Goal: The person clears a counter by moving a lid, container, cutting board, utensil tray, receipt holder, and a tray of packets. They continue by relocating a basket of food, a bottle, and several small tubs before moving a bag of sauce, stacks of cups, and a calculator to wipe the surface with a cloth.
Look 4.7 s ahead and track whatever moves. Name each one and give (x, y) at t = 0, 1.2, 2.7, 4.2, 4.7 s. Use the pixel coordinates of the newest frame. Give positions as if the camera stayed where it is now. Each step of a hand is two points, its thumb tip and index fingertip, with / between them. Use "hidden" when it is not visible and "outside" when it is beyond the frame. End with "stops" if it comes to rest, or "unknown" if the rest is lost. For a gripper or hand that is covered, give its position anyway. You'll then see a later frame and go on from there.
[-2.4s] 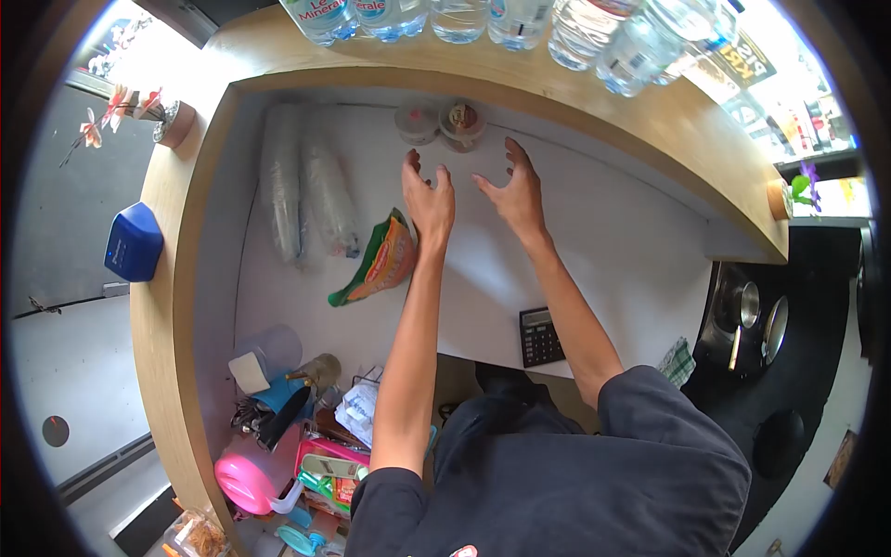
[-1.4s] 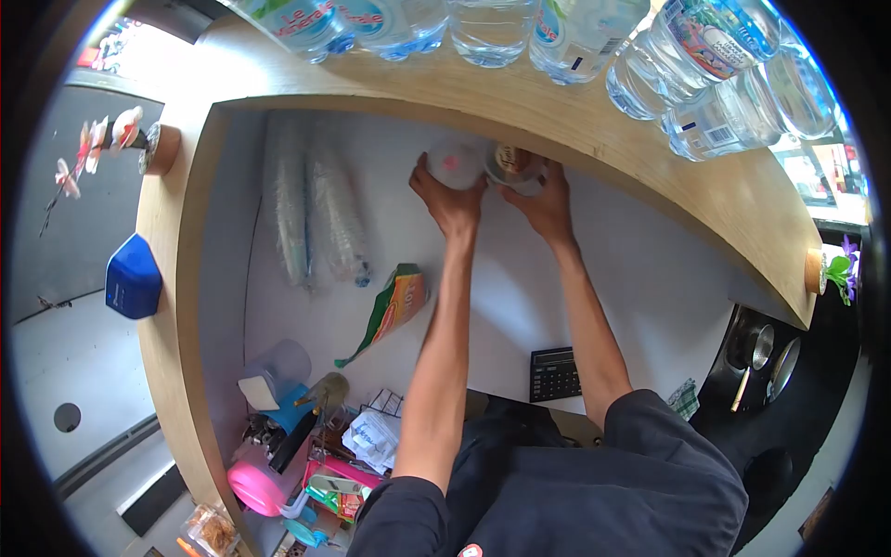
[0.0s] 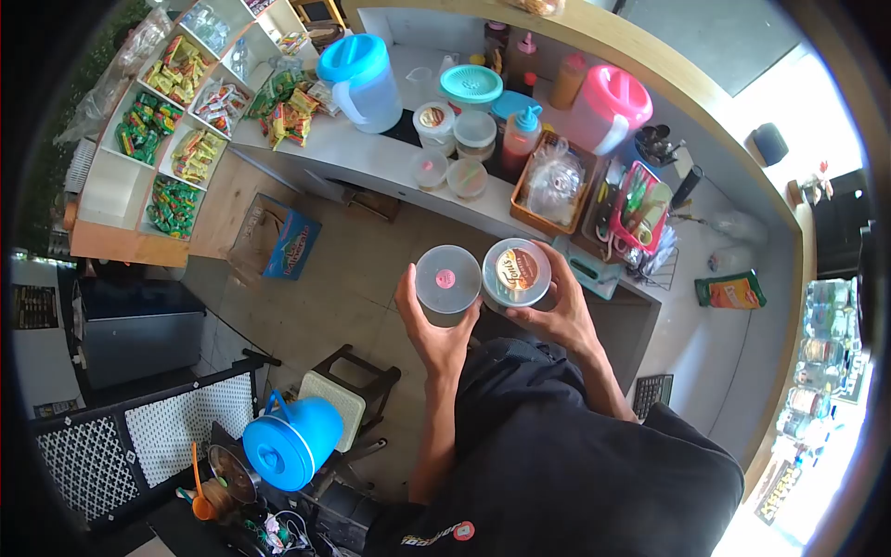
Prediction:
clear tub with pink sticker: (447, 278) (422, 154) stops
clear tub with brown label: (517, 273) (465, 158) (469, 165) stops
left hand: (475, 299)/(413, 266) (431, 177)/(410, 137) (631, 311)/(632, 311) (730, 274)/(732, 275) (738, 273)/(737, 271)
right hand: (508, 317)/(534, 244) (449, 178)/(490, 148) (654, 324)/(657, 320) (737, 315)/(739, 313) (752, 309)/(758, 308)

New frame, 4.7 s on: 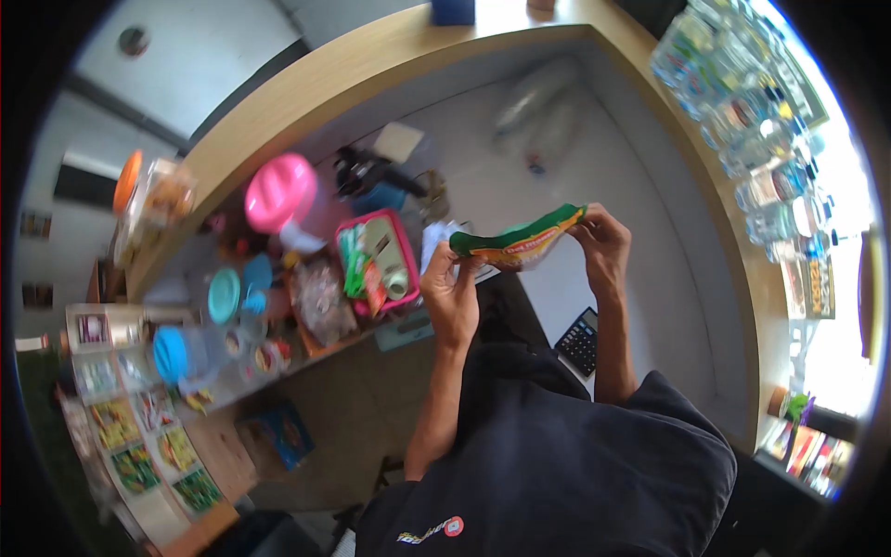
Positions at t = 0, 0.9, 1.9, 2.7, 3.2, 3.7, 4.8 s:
green and orange sauce pouch: (518, 242) (281, 456) (210, 390) (217, 379) stops
left hand: (479, 250)/(475, 248) (271, 477)/(272, 480) (208, 404)/(205, 404) (221, 397)/(216, 392) (269, 418)/(275, 413) (414, 422)/(422, 418) (536, 115)/(516, 95)
right hand: (567, 226)/(570, 220) (294, 426)/(288, 421) (218, 369)/(217, 364) (225, 365)/(220, 355) (250, 390)/(250, 383) (434, 420)/(441, 408) (564, 142)/(583, 149)

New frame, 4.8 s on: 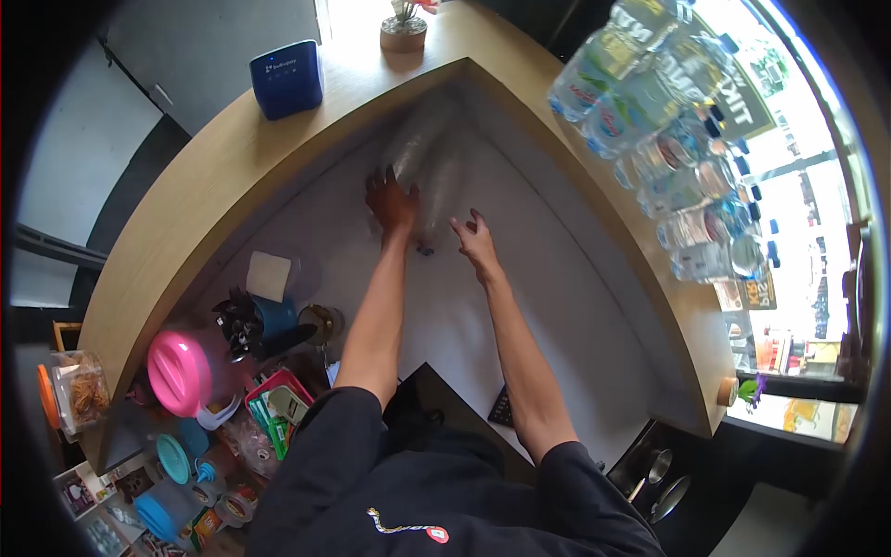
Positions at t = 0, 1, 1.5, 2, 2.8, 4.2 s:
long wrapped stack of plastic cups: (411, 149) (425, 165) (423, 199) (395, 336) (183, 536) (178, 494)
shorter wrapped stack of plastic cups: (440, 195) (456, 215) (474, 230) (485, 360) (224, 528) (201, 479)
left hand: (414, 186)/(388, 167) (433, 212)/(398, 183) (440, 275)/(390, 238) (445, 456)/(363, 415) outside (223, 526)/(195, 518)
right hand: (451, 219)/(474, 212) (448, 229)/(470, 206) (461, 298)/(485, 253) (476, 450)/(495, 383) outside/(241, 538) (222, 526)/(219, 489)

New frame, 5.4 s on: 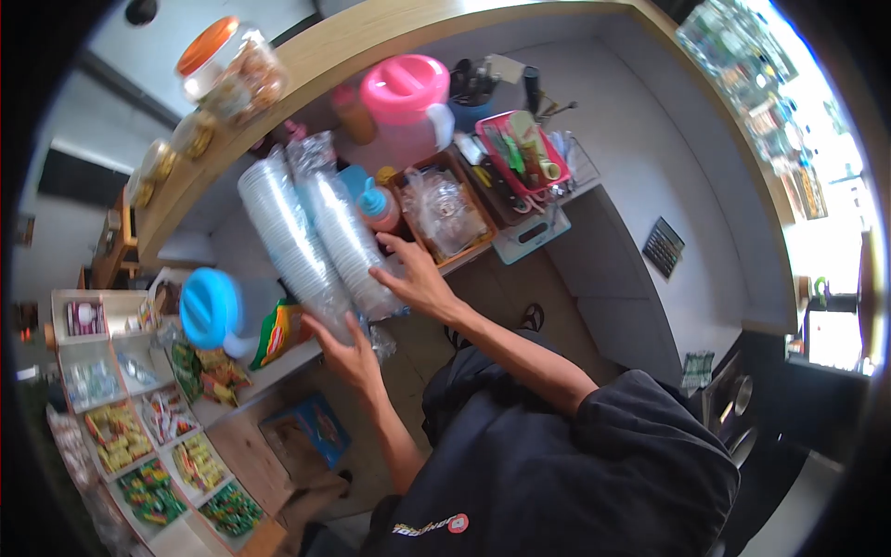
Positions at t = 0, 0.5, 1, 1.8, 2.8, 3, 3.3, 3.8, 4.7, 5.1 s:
black calculator: (663, 246) (663, 246) (663, 246) (665, 252) (563, 161) (481, 192) (449, 224) (443, 224) (449, 222) (455, 218)
left hand: (348, 315)/(306, 314) (547, 305)/(552, 298) (643, 250)/(640, 242) (648, 243)/(649, 234) (536, 185)/(524, 167) (452, 225)/(436, 208) (426, 251)/(415, 238) (422, 249)/(412, 236) (432, 253)/(423, 241) (551, 259)/(554, 251)
right hand: (374, 273)/(381, 233) (588, 289)/(586, 284) (673, 281)/(675, 282) (673, 272)/(675, 268) (606, 180)/(604, 159) (530, 201)/(527, 175) (489, 229)/(485, 209) (481, 233)/(478, 207) (487, 228)/(485, 203) (560, 240)/(553, 233)

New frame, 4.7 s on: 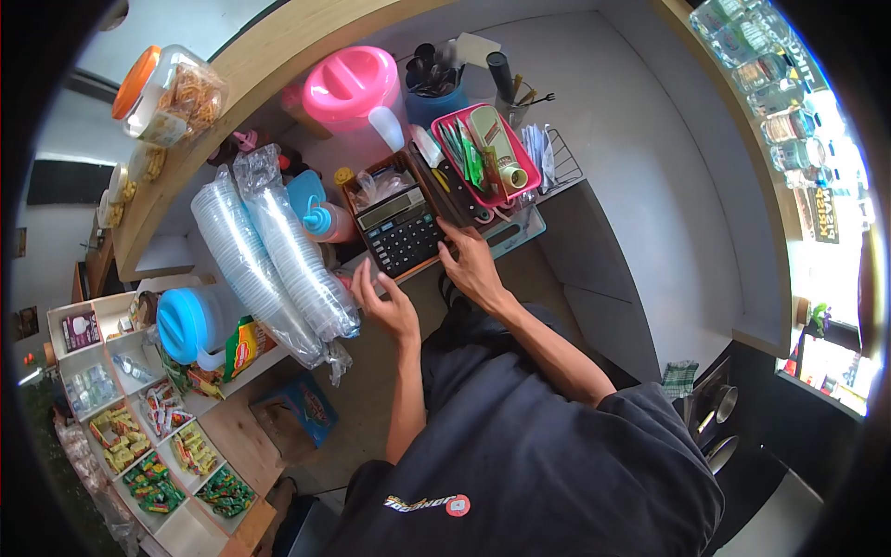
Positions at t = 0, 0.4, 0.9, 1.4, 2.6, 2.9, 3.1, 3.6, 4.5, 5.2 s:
green checkered cloth: (679, 379) (679, 379) (679, 379) (679, 379) (691, 368) (685, 307) (675, 329) (685, 300) (701, 342) (717, 304)
left hand: (381, 272)/(371, 259) (510, 280)/(515, 271) (642, 322)/(644, 311) (679, 355)/(677, 348) (639, 237)/(638, 210) (639, 235)/(639, 210) (640, 235)/(641, 210) (635, 225)/(635, 203) stops
right hand: (441, 244)/(439, 216) (521, 260)/(516, 249) (667, 330)/(663, 324) (680, 369)/(690, 372) (685, 352)/(699, 357) (665, 314)/(684, 299) (655, 349)/(675, 327) (667, 311)/(686, 292) (688, 347)/(704, 335) (704, 312)/(718, 299)

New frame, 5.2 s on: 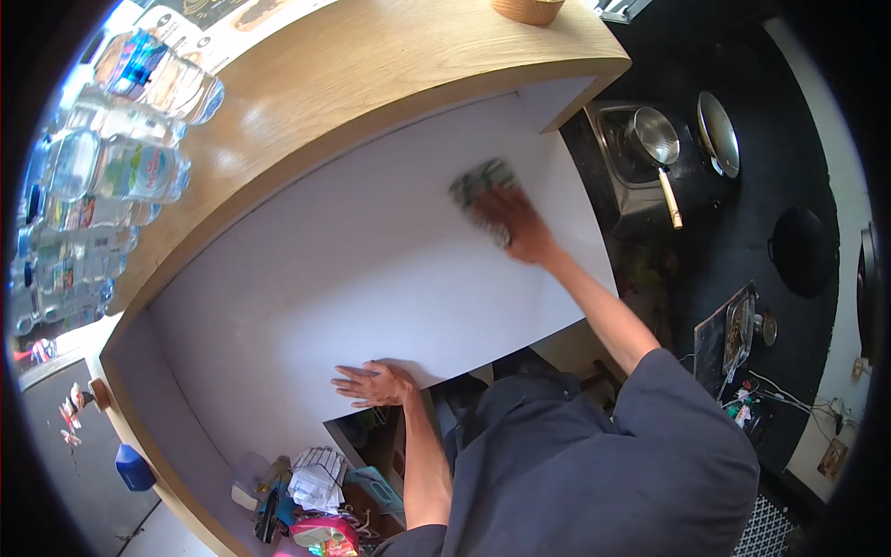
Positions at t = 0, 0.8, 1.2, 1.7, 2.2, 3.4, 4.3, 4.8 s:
green checkered cloth: (486, 195) (543, 205) (437, 213) (562, 225) (503, 304) (387, 268) (357, 180) (362, 327)
left hand: (362, 363)/(334, 366) (391, 400)/(367, 395) (389, 403)/(369, 396) (386, 403)/(369, 395) (379, 406)/(366, 398) (320, 417)/(303, 411) (301, 420)/(287, 417) (301, 420)/(287, 418)
right hand: (494, 235)/(475, 203) (536, 239)/(531, 205) (433, 256)/(419, 222) (545, 256)/(547, 223) (527, 334)/(497, 323) (382, 304)/(368, 273) (346, 210)/(338, 179) (402, 340)/(360, 345)

